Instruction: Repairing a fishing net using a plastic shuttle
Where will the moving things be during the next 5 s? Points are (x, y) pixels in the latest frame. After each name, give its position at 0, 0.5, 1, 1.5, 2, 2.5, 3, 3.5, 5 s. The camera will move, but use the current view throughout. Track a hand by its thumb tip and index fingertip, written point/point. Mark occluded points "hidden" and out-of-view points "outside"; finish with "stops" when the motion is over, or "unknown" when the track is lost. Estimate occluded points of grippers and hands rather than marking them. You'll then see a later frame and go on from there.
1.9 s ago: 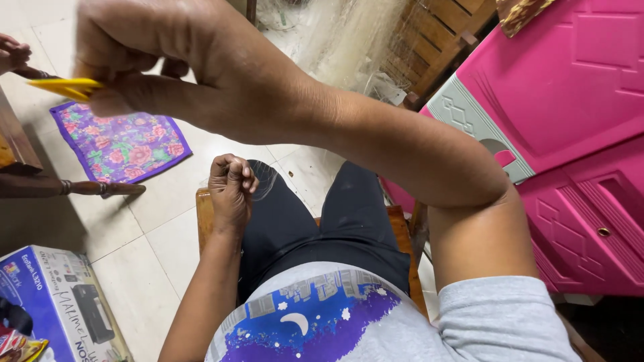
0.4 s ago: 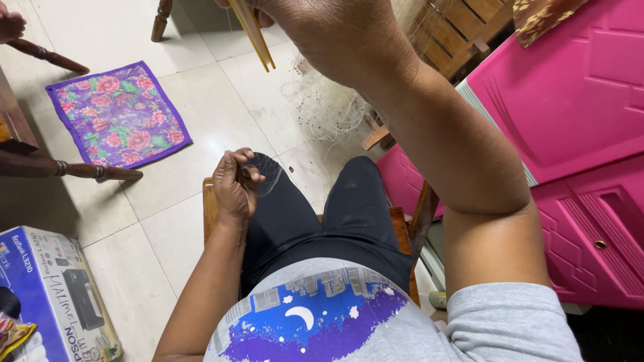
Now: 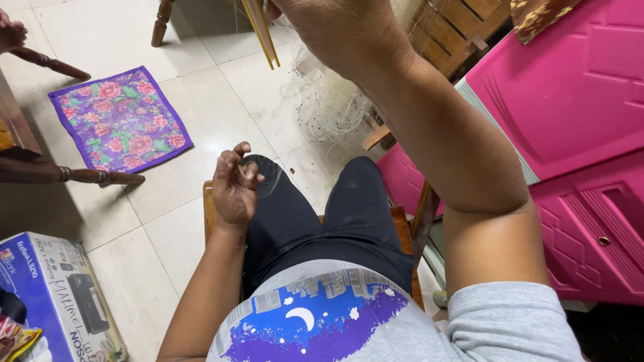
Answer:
yellow plastic netting shuttle: (256, 20) (264, 18) (237, 36) (306, 151) (296, 146) (282, 153) (288, 231) (303, 242) hidden
left hand: (222, 160)/(232, 172) (248, 155)/(233, 170) (251, 155)/(233, 171) (252, 153)/(235, 172) (255, 155)/(238, 170) (260, 158)/(243, 169) (250, 149)/(233, 166) (252, 150)/(233, 166) (244, 168)/(225, 162)
right hand: (357, 89)/(349, 98) (259, 17)/(248, 21) (258, 58)/(254, 47) (284, 147)/(279, 152) (277, 147)/(274, 152) (261, 160)/(264, 159) (287, 250)/(280, 251) (287, 242)/(270, 226) (292, 219)/(271, 210)

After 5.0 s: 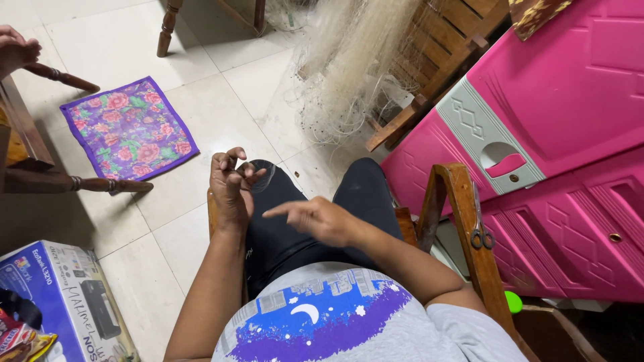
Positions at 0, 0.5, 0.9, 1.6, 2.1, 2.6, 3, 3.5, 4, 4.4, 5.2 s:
yellow plastic netting shuttle: hidden (273, 162) (291, 169) (278, 170) (300, 180) (326, 186) (369, 155) (306, 175) (314, 171) (346, 165) (326, 164)
section of clear nylon fishing net: (261, 176) (266, 178) (267, 181) (262, 184) (267, 177) (267, 177) (271, 180) (271, 170) (274, 169) (272, 171) (263, 169)
left hand: (242, 171)/(225, 166) (216, 186)/(234, 168) (204, 178)/(235, 171) (203, 175)/(248, 170) (258, 172)/(248, 170) (259, 173)/(246, 172) (273, 173)/(251, 178) (263, 165)/(253, 190) (267, 167)/(262, 191) (265, 167)/(263, 189) (269, 169)/(272, 190)
right hand: (290, 220)/(269, 212) (277, 162)/(272, 159) (271, 165)/(268, 166) (257, 170)/(254, 163) (313, 183)/(311, 180) (318, 190)/(316, 184) (321, 171)/(309, 172) (307, 164)/(286, 149) (307, 164)/(306, 164) (322, 170)/(299, 133) (309, 153)/(299, 129)

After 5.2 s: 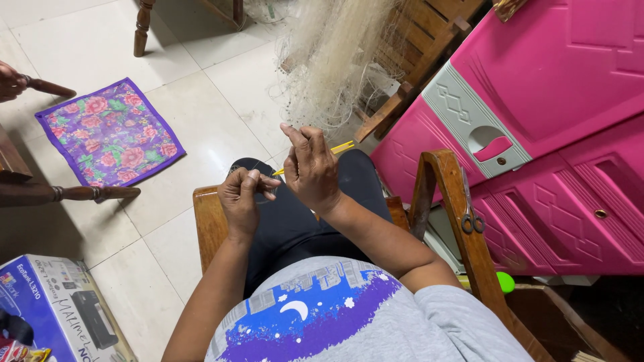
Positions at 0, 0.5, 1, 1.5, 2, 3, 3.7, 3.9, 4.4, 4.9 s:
yellow plastic netting shuttle: (313, 160) (283, 175) (279, 196) (322, 183) (317, 233) (336, 202) (351, 85) (310, 72) (297, 88) (300, 125)
section of clear nylon fishing net: (250, 169) (244, 168) (246, 168) (244, 169) (245, 168) (237, 175) (261, 173) (263, 173) (258, 174) (253, 174)
left hand: (256, 168)/(260, 189) (254, 171)/(256, 188) (259, 166)/(263, 190) (261, 167)/(265, 188) (260, 172)/(257, 190) (274, 161)/(267, 179) (294, 163)/(300, 174) (289, 163)/(293, 176) (281, 162)/(287, 179) (280, 161)/(285, 180)
right hand: (295, 149)/(283, 125) (275, 176)/(269, 174) (290, 204)/(291, 205) (314, 187)/(311, 172) (300, 234)/(288, 233) (308, 218)/(299, 213) (324, 117)/(331, 133) (304, 124)/(316, 125) (292, 130)/(303, 134) (291, 131)/(281, 135)

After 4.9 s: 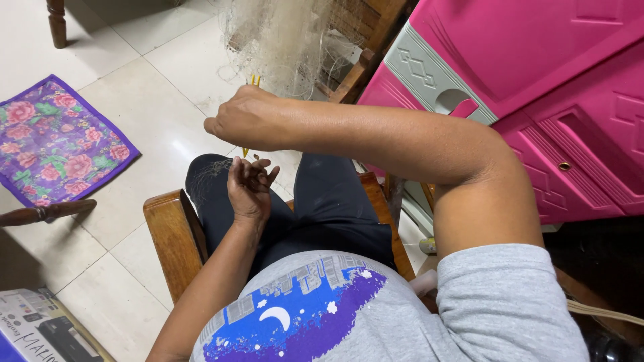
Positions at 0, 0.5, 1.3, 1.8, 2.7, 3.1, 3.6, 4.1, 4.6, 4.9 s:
yellow plastic netting shuttle: (251, 116) (241, 135) (140, 253) (184, 248) (255, 164) (275, 170) (282, 185) (280, 218) (278, 225) (275, 223)
left hand: (237, 156)/(246, 176) (233, 159)/(241, 175) (251, 161)/(241, 170) (222, 151)/(238, 162) (229, 152)/(244, 164) (235, 152)/(250, 165) (239, 153)/(252, 168) (236, 166)/(233, 166) (240, 167)/(233, 166) (255, 167)/(238, 155)
right hand: (241, 124)/(231, 130) (234, 148)/(230, 153) (86, 316)/(53, 347) (215, 221)/(188, 232) (253, 163)/(252, 155) (267, 168)/(267, 164) (274, 195)/(264, 173) (250, 234)/(232, 211) (248, 249)/(238, 234) (244, 244)/(223, 222)

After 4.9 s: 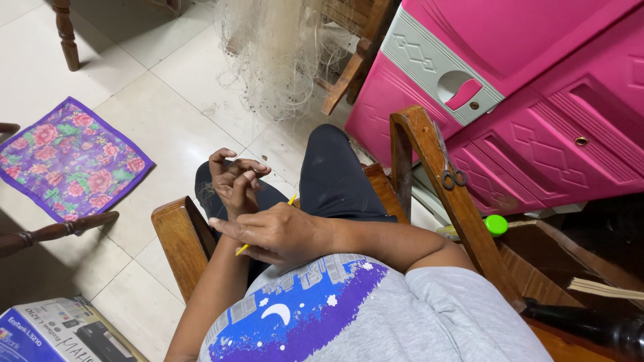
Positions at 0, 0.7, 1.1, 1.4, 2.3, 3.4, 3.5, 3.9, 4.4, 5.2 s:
yellow plastic netting shuttle: (267, 226) (273, 219) (275, 220) (287, 214) (285, 218) (281, 196) (282, 196) (309, 144) (301, 143) (273, 157)
section of clear nylon fishing net: (207, 193) (210, 204) (215, 203) (219, 202) (214, 198) (214, 208) (213, 208) (209, 201) stops
left hand: (250, 171)/(232, 161) (258, 158)/(256, 159) (271, 167)/(265, 161) (274, 174)/(273, 155) (271, 171)/(268, 162) (276, 167)/(275, 159) (277, 169)/(278, 162) (253, 157)/(267, 166) (246, 156)/(267, 164) (251, 161)/(268, 164)
right hand: (238, 248)/(214, 229) (242, 237)/(231, 230) (245, 239)/(232, 232) (258, 234)/(244, 230) (265, 223)/(248, 219) (249, 223)/(227, 196) (248, 225)/(227, 196) (286, 152)/(262, 134) (272, 145)/(264, 131) (251, 167)/(244, 146)

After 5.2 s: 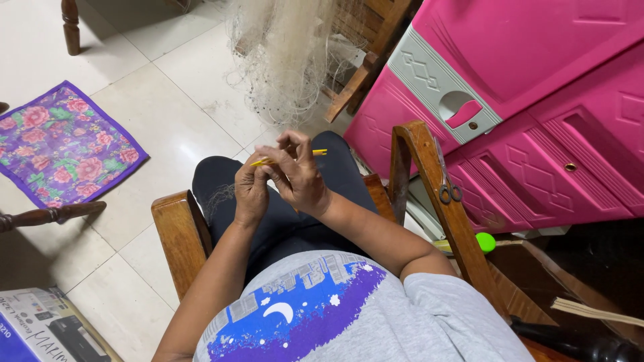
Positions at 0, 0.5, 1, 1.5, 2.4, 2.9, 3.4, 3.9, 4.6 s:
yellow plastic netting shuttle: (289, 158) (299, 203) (305, 186) (308, 213) (315, 169) (309, 148) (292, 162) (288, 196) (308, 184)
left hand: (263, 160)/(279, 165) (262, 153)/(277, 164) (259, 155)/(278, 164) (268, 156)/(279, 162) (271, 154)/(274, 157) (268, 155)/(270, 158) (272, 161)/(273, 162) (281, 163)/(283, 167) (276, 159)/(278, 160)
right hand: (266, 165)/(262, 144) (295, 199)/(293, 195) (292, 192)/(284, 182) (277, 222)/(282, 228) (296, 172)/(287, 168) (288, 155)/(286, 155) (278, 167)/(274, 163) (287, 210)/(282, 211) (295, 187)/(289, 185)

